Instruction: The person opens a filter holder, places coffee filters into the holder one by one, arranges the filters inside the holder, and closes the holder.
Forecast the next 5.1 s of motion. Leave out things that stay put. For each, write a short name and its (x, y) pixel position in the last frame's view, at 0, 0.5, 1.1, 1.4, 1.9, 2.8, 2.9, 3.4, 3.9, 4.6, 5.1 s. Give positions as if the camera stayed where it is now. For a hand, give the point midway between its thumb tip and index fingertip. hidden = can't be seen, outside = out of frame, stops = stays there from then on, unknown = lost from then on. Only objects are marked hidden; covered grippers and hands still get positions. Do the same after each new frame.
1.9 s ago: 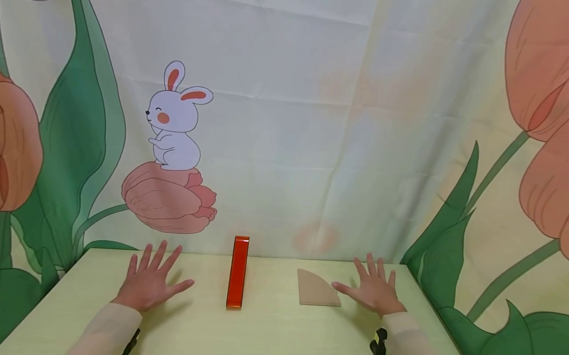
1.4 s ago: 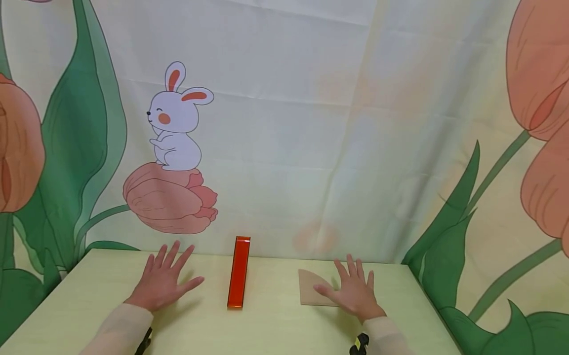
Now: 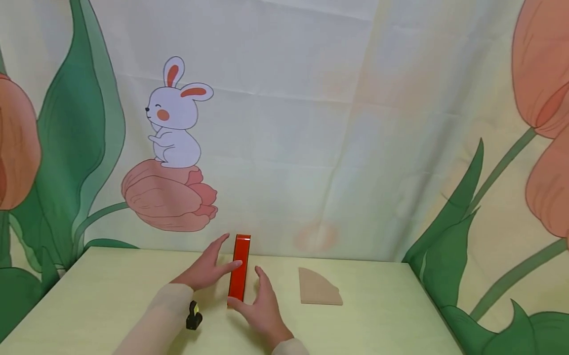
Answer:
orange filter holder with hinged lid: (239, 271) (239, 271) (239, 272) (239, 271) (239, 269) (244, 268) (245, 268) (247, 280) (253, 297) (251, 314) (246, 322)
left hand: (235, 240) (241, 239) (247, 239) (248, 239) (247, 239) (245, 239) (245, 240) (245, 257) (244, 278) (246, 296) (242, 304)
right hand: (242, 269) (239, 263) (237, 267) (234, 266) (235, 267) (242, 265) (243, 266) (250, 277) (257, 290) (257, 300) (250, 310)

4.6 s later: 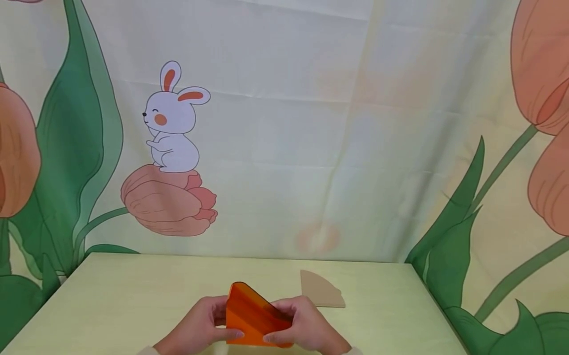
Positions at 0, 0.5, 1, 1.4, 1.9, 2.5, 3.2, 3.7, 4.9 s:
orange filter holder with hinged lid: (252, 318) (247, 326) (239, 330) (238, 330) (239, 330) (239, 335) stops
left hand: (246, 300) (242, 308) (236, 311) stops
right hand: (258, 304) (251, 314) (245, 319) (243, 319) (243, 318) (221, 291) (215, 296) (237, 286) (280, 285)

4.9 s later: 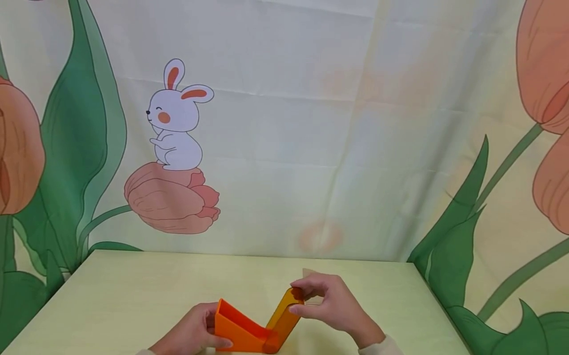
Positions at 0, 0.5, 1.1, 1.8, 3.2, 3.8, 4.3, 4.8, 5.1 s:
right hand: (283, 284) (294, 287) (301, 290) (306, 294) (308, 280) (312, 262) (313, 270) stops

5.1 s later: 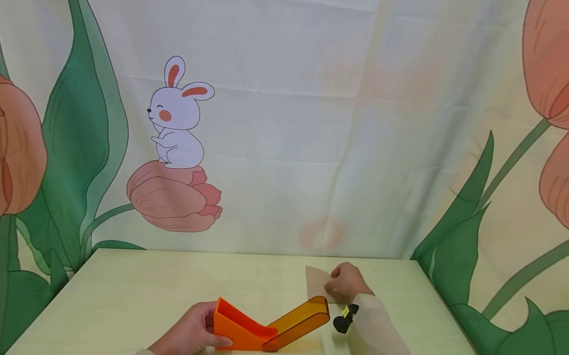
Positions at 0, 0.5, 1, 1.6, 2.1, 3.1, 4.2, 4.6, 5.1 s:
brown paper coffee filter: (321, 285) (321, 285) (320, 284) (320, 284) (320, 282) (320, 282) (325, 275) (322, 272) (310, 271)
right hand: (318, 271) (317, 270) (317, 270) (316, 269) (317, 270) (316, 264) (319, 262) (317, 262) (306, 263)

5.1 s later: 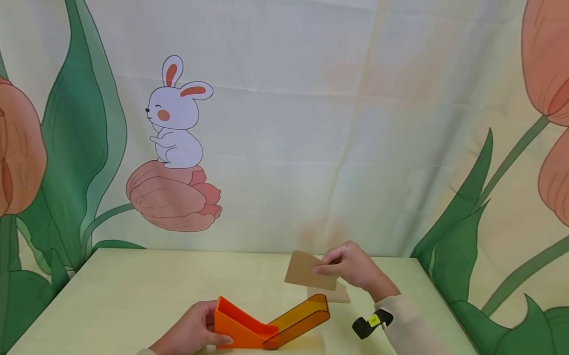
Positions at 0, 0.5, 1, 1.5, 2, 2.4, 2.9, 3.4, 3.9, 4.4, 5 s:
brown paper coffee filter: (309, 271) (291, 279) (278, 285) (267, 295) (258, 302) (252, 307) (247, 313) (242, 317) stops
right hand: (306, 262) (292, 269) (281, 275) (270, 282) (260, 288) (254, 291) (247, 298) (244, 305) (245, 310) stops

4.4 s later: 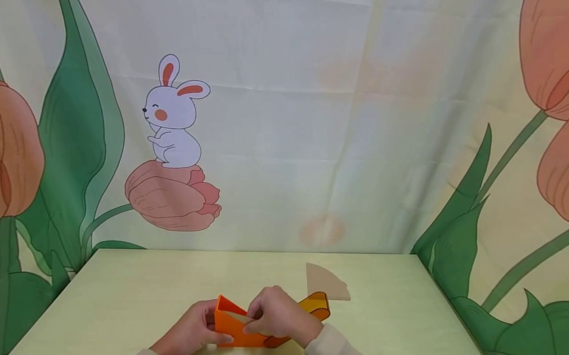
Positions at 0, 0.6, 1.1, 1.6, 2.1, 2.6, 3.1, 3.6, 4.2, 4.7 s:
right hand: (243, 313) (243, 309) (242, 305) (244, 307) (247, 304) (264, 278) (293, 255) (310, 259) (315, 266) (316, 267)

